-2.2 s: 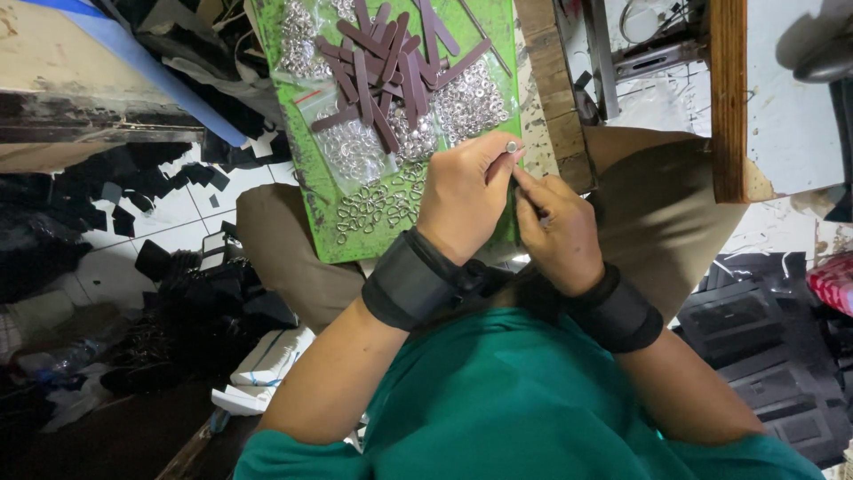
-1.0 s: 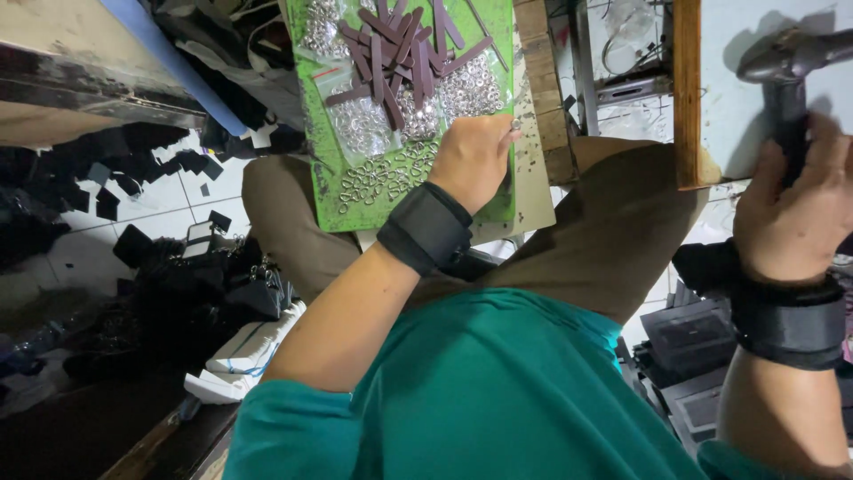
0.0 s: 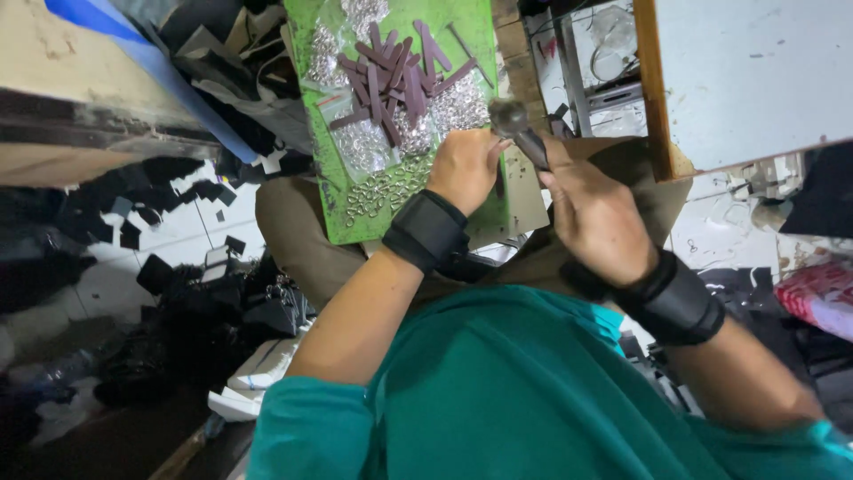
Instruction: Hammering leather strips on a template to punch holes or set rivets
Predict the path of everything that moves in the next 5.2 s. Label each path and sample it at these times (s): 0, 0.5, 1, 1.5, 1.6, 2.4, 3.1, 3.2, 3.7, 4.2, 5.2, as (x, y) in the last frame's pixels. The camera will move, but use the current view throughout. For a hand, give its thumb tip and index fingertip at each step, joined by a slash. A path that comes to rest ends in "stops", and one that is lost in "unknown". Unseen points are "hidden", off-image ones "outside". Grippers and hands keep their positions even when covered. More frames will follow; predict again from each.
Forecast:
ball-peen hammer: (532, 147) (528, 194) (520, 202) (581, 184) (578, 185) (576, 186) (572, 181) (567, 179) (568, 192) (522, 165) (589, 190)
thin metal hole punch: (501, 140) (499, 137) (483, 106) (495, 159) (497, 160) (499, 163) (499, 162) (499, 162) (501, 167) (499, 172) (484, 192)
left hand: (507, 141)/(492, 157) (499, 140)/(492, 154) (490, 109)/(483, 133) (502, 165)/(503, 165) (504, 166)/(505, 167) (503, 166)/(504, 167) (501, 167)/(496, 174) (499, 168)/(492, 171) (498, 174)/(487, 179) (499, 175)/(499, 180) (489, 200)/(495, 189)
right hand: (541, 172)/(533, 149) (540, 217)/(534, 183) (525, 261)/(525, 189) (587, 206)/(581, 173) (586, 209)/(579, 175) (586, 211)/(579, 177) (581, 203)/(575, 167) (573, 207)/(571, 162) (578, 215)/(573, 169) (527, 181)/(524, 165) (596, 218)/(591, 190)

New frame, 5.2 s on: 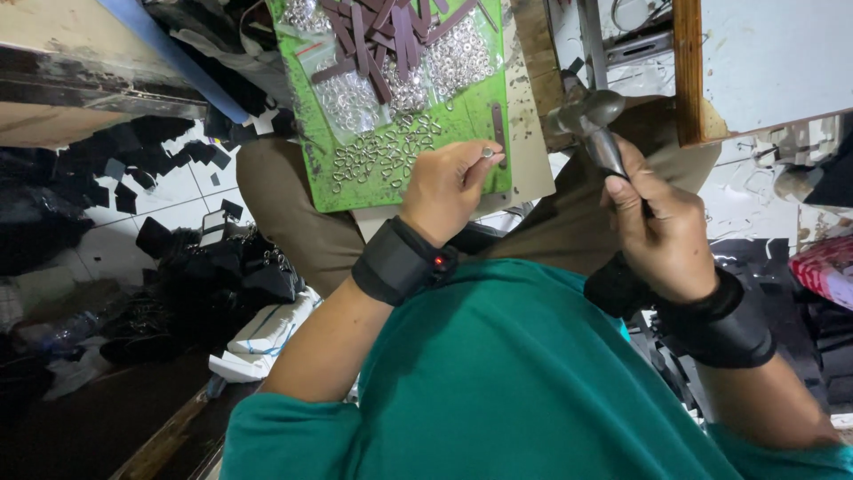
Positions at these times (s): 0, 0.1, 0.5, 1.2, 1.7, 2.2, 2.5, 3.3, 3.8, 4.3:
ball-peen hammer: (604, 152) (598, 156) (592, 159) (589, 164) (588, 166) (587, 165) (586, 166) (559, 183) (566, 157) (526, 145)
thin metal hole punch: (485, 155) (489, 155) (498, 156) (501, 158) (500, 158) (501, 159) (502, 161) (506, 157) (509, 155) (493, 142)
brown leather strip: (497, 124) (497, 124) (497, 124) (497, 124) (497, 124) (497, 124) (497, 124) (497, 124) (497, 124) (523, 119)
left hand: (490, 165)/(497, 151) (494, 164)/(499, 151) (494, 169)/(504, 153) (498, 170)/(504, 155) (497, 168)/(503, 154) (497, 169)/(505, 155) (495, 172)/(506, 156) (492, 172)/(519, 149) (500, 168)/(512, 151) (505, 153)/(496, 162)
right hand: (610, 185)/(605, 153) (604, 189)/(603, 142) (598, 191)/(597, 145) (595, 194)/(596, 146) (595, 196)/(592, 150) (593, 196)/(590, 149) (591, 198)/(591, 149) (574, 215)/(575, 220) (581, 186)/(572, 152) (536, 169)/(534, 155)

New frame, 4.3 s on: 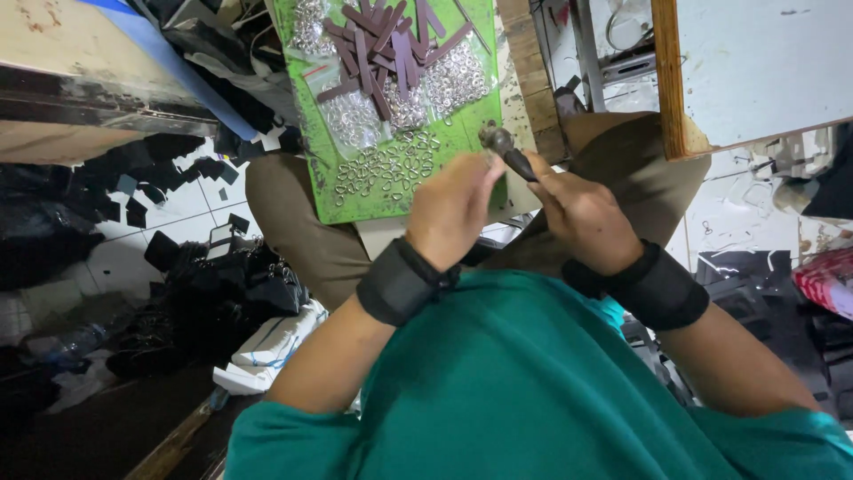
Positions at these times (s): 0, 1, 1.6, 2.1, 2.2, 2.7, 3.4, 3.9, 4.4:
ball-peen hammer: (520, 163) (801, 44) (812, 46) (798, 37) (797, 31) (757, 63) stops
thin metal hole punch: (488, 160) hidden outside outside outside (354, 95) (313, 152) (293, 180) hidden
left hand: (498, 170)/(491, 179) (499, 114)/(502, 123) outside outside outside (366, 111)/(354, 113) (343, 165)/(316, 144) (323, 192)/(275, 173) (340, 191)/(281, 162)
right hand: (529, 186)/(527, 172) (799, 100)/(827, 38) (813, 86)/(827, 50) (790, 104)/(822, 30) (797, 96)/(821, 31) (718, 98)/(723, 56) (490, 156)/(470, 135) (476, 167)/(463, 149) (482, 167)/(469, 146)

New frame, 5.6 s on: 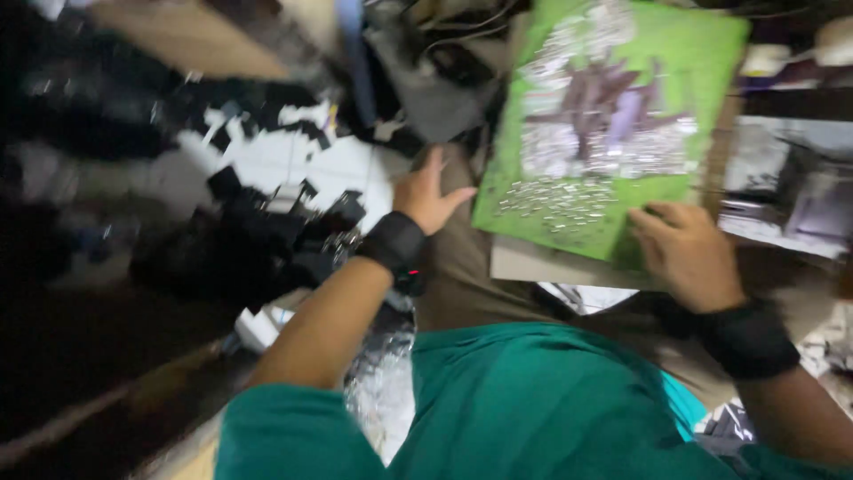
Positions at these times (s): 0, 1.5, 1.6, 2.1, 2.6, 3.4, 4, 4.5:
thin metal hole punch: hidden (651, 198) (646, 196) (625, 174) (628, 169) (689, 153) (695, 177) (690, 186)
brown leather strip: hidden (686, 209) (679, 208) (664, 201) (632, 225) (665, 232) stops
left hand: (472, 193)/(440, 153) (664, 222)/(664, 225) (655, 223)/(654, 223) (630, 186)/(620, 189) (632, 181)/(614, 186) (689, 149)/(691, 160) (699, 186)/(702, 184) (692, 193)/(697, 192)
right hand: (642, 240)/(636, 215) (676, 228)/(679, 216) (675, 226)/(677, 217) (677, 213)/(673, 215) (646, 239)/(643, 240) (661, 242)/(659, 217) stops

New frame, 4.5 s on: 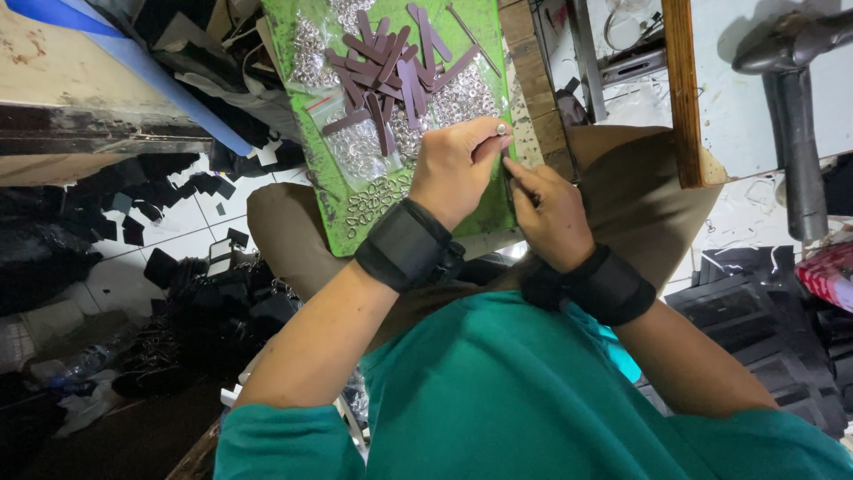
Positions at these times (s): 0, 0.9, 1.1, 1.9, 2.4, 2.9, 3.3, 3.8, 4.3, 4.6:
ball-peen hammer: (790, 107) (790, 107) (790, 107) (763, 110) (546, 162) (536, 157) (527, 204) (543, 200) (580, 191) (577, 193)
thin metal hole punch: (500, 133) (500, 135) (501, 135) (486, 139) (490, 140) (487, 141) (489, 134) (466, 143) (480, 161) (483, 163)
brown leather strip: (510, 180) (511, 181) (510, 182) hidden hidden hidden hidden (484, 212) stops
left hand: (506, 139)/(509, 137) (507, 141)/(510, 141) (507, 141)/(509, 141) (492, 140)/(482, 148) (499, 146)/(497, 140) (498, 146)/(493, 140) (501, 135)/(494, 134) (477, 150)/(479, 150) (485, 169)/(490, 166) (489, 169)/(491, 167)
right hand: (513, 187)/(500, 159) (513, 187)/(500, 162) (513, 187)/(502, 163) (758, 149)/(791, 96) (558, 184)/(553, 142) (553, 179)/(535, 140) (538, 222)/(531, 189) (556, 226)/(547, 187) (588, 207)/(581, 175) (586, 207)/(575, 177)

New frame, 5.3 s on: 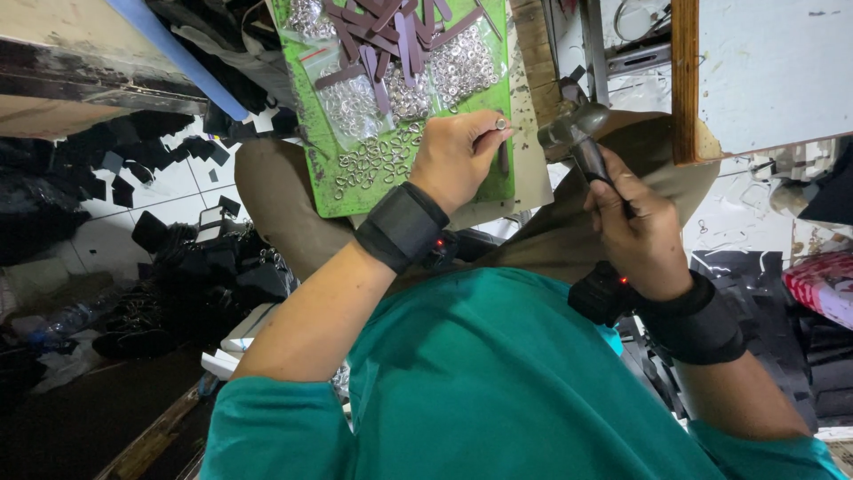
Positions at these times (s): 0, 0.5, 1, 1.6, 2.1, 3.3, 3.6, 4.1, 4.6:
ball-peen hammer: (590, 163) (589, 156) (595, 168) (529, 130) (607, 140) (594, 160) (593, 160) (592, 163) (556, 190)
thin metal hole punch: (500, 127) (507, 132) (511, 133) (507, 138) (494, 150) (504, 161) (505, 161) (504, 162) hidden
left hand: (505, 134)/(507, 128) (508, 139)/(508, 137) (504, 140)/(503, 141) (503, 144)/(507, 141) (503, 159)/(505, 151) (507, 170)/(500, 174) (506, 170)/(499, 174) (504, 172)/(500, 171) (503, 172)/(511, 168)
right hand: (595, 180)/(583, 163) (593, 175)/(593, 131) (599, 193)/(604, 139) (534, 153)/(538, 141) (608, 171)/(614, 126) (595, 188)/(600, 144) (594, 189)/(599, 145) (592, 191)/(595, 147) (573, 223)/(565, 182)

